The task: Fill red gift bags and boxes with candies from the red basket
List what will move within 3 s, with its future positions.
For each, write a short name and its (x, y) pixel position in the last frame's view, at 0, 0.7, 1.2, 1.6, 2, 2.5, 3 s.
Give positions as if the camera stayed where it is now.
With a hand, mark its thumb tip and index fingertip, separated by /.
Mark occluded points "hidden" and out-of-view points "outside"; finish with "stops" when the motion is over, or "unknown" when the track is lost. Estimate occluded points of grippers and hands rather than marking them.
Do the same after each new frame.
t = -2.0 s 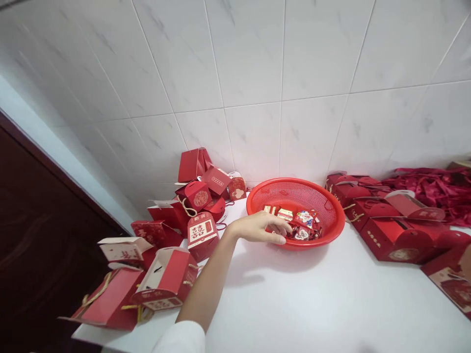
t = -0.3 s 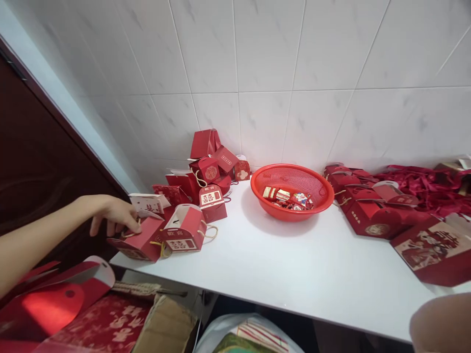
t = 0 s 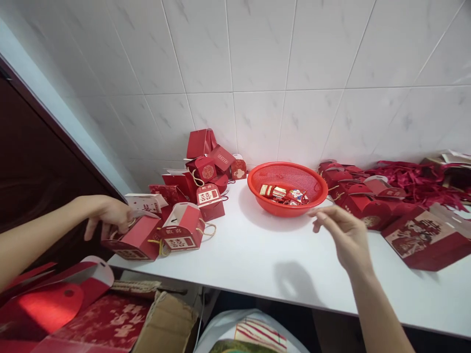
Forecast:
red gift box with rope handles: (136, 238) (117, 220) (269, 214) (275, 228) (268, 224) (260, 225) (267, 222)
left hand: (124, 235)/(122, 236) (127, 159)/(99, 170) (259, 180)/(249, 184) (272, 216)/(262, 214) (273, 218)/(281, 210) (274, 225)/(264, 211) (246, 218)/(247, 210)
right hand: (319, 211)/(316, 215) (292, 230)/(291, 238) (292, 237)/(284, 223) (288, 233)/(279, 232) (274, 229)/(266, 232) (274, 220)/(275, 230) (289, 215)/(290, 225)

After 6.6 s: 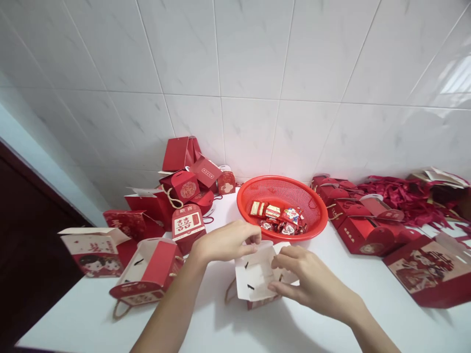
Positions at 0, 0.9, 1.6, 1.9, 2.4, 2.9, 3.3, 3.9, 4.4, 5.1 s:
red patterned candy packets: hidden hidden hidden hidden hidden hidden (281, 208) (293, 199) (293, 199) (299, 202)
left hand: (254, 247)/(256, 250) (255, 228)/(255, 229) unknown
right hand: (270, 286)/(275, 277) (281, 280)/(278, 268) (277, 210)/(276, 214) unknown

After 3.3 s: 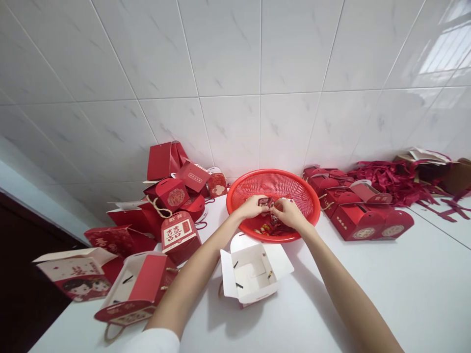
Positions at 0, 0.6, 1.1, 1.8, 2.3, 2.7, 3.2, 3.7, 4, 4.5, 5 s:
red patterned candy packets: (273, 205) (282, 195) (283, 195) (288, 198) (287, 196) (281, 199) (276, 197) (280, 199) (287, 198) (292, 198) (294, 195)
left hand: (272, 209)/(271, 207) (271, 217)/(275, 211) (274, 237)/(283, 234) (269, 213)/(273, 217) (270, 202)/(274, 203) (268, 198)/(272, 201) (267, 199)/(273, 201) (273, 203)/(275, 207) (277, 230)/(281, 229) (282, 228)/(294, 219) (284, 225)/(291, 218)
right hand: (272, 208)/(273, 209) (278, 197)/(283, 201) (279, 196)/(281, 195) (287, 193)/(289, 194) (286, 193)/(288, 192) (281, 194)/(284, 195) (276, 194)/(279, 196) (279, 192)/(282, 194) (287, 188)/(290, 190) (292, 188)/(294, 189) (294, 186)/(296, 187)

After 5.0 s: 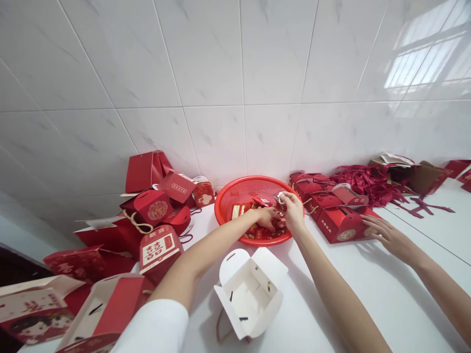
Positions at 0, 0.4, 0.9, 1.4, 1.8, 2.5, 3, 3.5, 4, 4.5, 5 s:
red gift box with rope handles: (249, 295) (249, 295) (249, 295) (249, 295) (249, 295) (249, 295) (249, 295) (249, 295) (249, 295) (245, 308) (245, 272)
red patterned candy packets: (280, 202) (280, 201) (277, 201) (275, 202) (275, 202) (279, 202) (277, 198) (253, 222) (251, 234) (262, 246) (256, 235)
left hand: (273, 232)/(279, 225) (261, 231)/(262, 227) (261, 220)/(250, 217) (255, 209)/(256, 211) (248, 210)/(257, 209) (269, 229)/(276, 225) (265, 205)/(264, 213) (252, 213)/(257, 214) (246, 225)/(247, 218) (229, 272)/(233, 269) (237, 237)/(244, 240)
right hand: (279, 194)/(282, 194) (278, 194)/(282, 195) (274, 196)/(276, 195) (271, 196)/(274, 196) (271, 198)/(274, 196) (277, 194)/(280, 194) (274, 191)/(276, 191) (252, 221)/(253, 221) (247, 236)/(243, 219) (257, 246)/(248, 232) (253, 234)/(247, 223)

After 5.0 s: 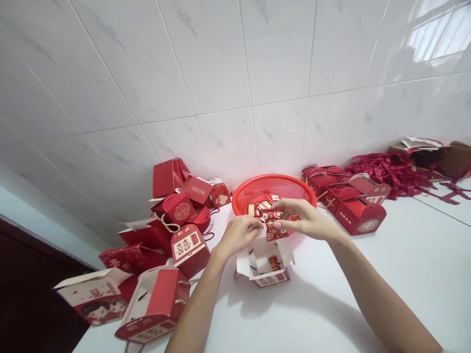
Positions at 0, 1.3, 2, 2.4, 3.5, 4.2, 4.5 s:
red gift box with rope handles: (266, 263) (270, 266) (271, 265) (271, 264) (275, 266) (281, 268) (281, 269)
red patterned candy packets: (274, 226) (270, 266) hidden hidden hidden hidden hidden
left hand: (255, 230)/(263, 233) (256, 264)/(267, 237) (265, 251)/(268, 236) unknown
right hand: (272, 224)/(265, 215) (282, 276)/(276, 254) (278, 263)/(284, 244) (277, 262)/(281, 239) (289, 256)/(290, 260) (301, 252)/(301, 241) (283, 260)/(286, 259)

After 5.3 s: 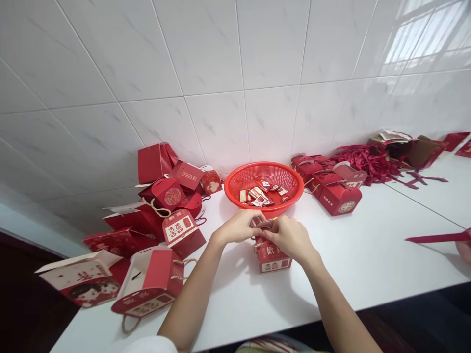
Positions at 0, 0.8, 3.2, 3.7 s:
red gift box with rope handles: (272, 251) (275, 255) (373, 200) (373, 200)
red gift box with rope handles: (151, 282) (151, 282) (148, 286) (204, 270)
left hand: (263, 234)/(265, 229) (270, 245)/(268, 233) unknown
right hand: (266, 230)/(263, 234) (270, 229)/(274, 235) (164, 298)/(143, 282) (222, 276)/(227, 271)

